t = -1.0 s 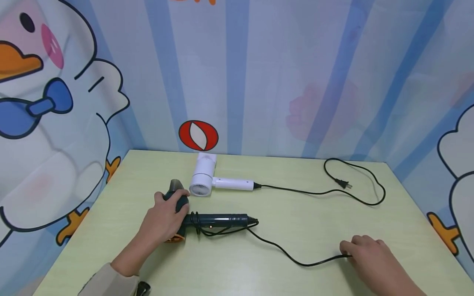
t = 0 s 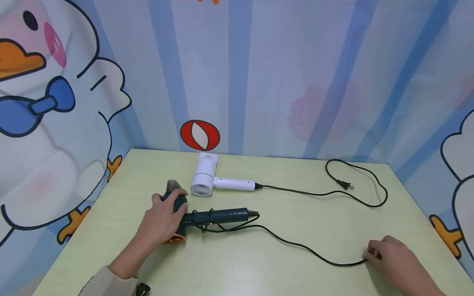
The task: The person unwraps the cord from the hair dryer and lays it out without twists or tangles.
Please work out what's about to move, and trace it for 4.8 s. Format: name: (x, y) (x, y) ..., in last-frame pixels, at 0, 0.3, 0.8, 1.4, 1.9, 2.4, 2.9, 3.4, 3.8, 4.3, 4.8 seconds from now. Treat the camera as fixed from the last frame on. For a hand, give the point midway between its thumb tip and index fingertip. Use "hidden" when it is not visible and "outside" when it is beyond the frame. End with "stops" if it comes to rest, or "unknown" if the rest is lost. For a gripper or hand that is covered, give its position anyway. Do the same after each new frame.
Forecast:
dark teal hair dryer with black cord: (198, 218) (199, 219) (200, 219) (201, 219) (202, 220) (204, 221) stops
left hand: (189, 194) (191, 194) (192, 195) (193, 195) (194, 195) (197, 196) stops
right hand: (354, 249) (357, 248) (359, 246) (336, 224) (312, 205) (288, 209) (274, 224) (276, 229) (275, 226) (272, 225) (272, 213)

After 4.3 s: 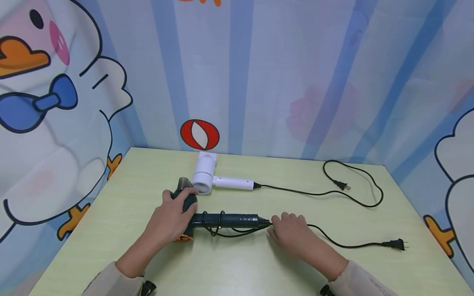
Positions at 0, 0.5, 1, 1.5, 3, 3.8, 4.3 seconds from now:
dark teal hair dryer with black cord: (207, 220) (207, 221) (209, 221) (209, 219) (204, 214) (203, 210) (202, 207)
left hand: (199, 194) (200, 195) (202, 195) (204, 193) (198, 189) (197, 185) (196, 183)
right hand: (271, 224) (270, 212) (274, 200) (275, 196) (271, 229) (271, 226) (274, 222)

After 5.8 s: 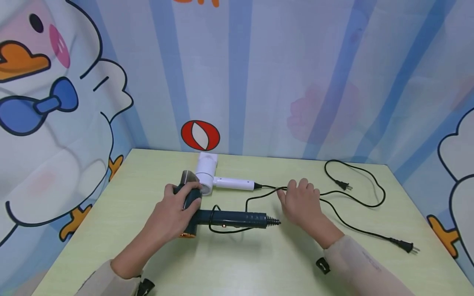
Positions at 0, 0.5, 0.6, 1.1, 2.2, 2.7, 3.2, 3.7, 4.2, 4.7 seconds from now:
dark teal hair dryer with black cord: (210, 217) (209, 219) (209, 220) (206, 219) (198, 212) (196, 212) (195, 212) (193, 212) (191, 211) (188, 211)
left hand: (203, 189) (203, 192) (203, 192) (200, 192) (192, 188) (191, 188) (189, 188) (187, 188) (186, 188) (183, 188)
right hand: (282, 192) (282, 183) (281, 182) (280, 180) (283, 192) (282, 193) (287, 194) (297, 193) (303, 209) (321, 232)

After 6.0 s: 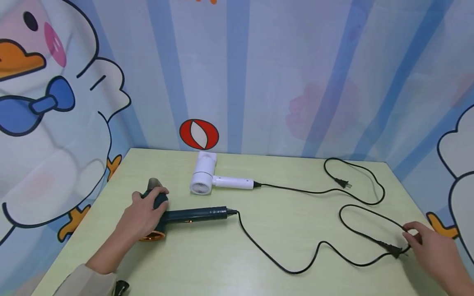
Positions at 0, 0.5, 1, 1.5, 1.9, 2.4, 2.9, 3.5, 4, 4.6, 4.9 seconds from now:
dark teal hair dryer with black cord: (176, 216) (171, 218) (171, 218) (161, 217) (162, 217) (162, 217) (161, 217) (160, 216) (151, 221) (147, 224) (149, 231)
left hand: (172, 194) (169, 196) (168, 195) (162, 194) (161, 194) (161, 194) (161, 194) (159, 194) (155, 196) (152, 200) (156, 204)
right hand: (391, 226) (399, 237) unknown

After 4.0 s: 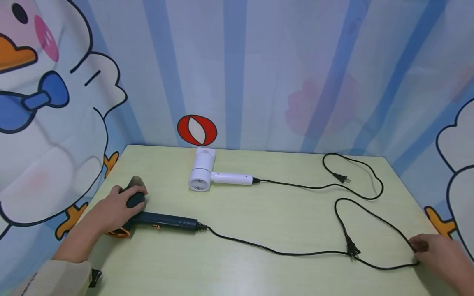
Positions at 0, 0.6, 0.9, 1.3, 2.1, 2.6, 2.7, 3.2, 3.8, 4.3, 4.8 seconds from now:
dark teal hair dryer with black cord: (150, 218) (146, 222) (147, 229) (149, 227) (152, 224) (152, 225) (152, 225) (152, 223) (148, 214) (151, 212) (160, 209)
left hand: (153, 193) (150, 198) (154, 202) (156, 200) (157, 198) (158, 198) (158, 199) (159, 198) (155, 191) (159, 189) (169, 184)

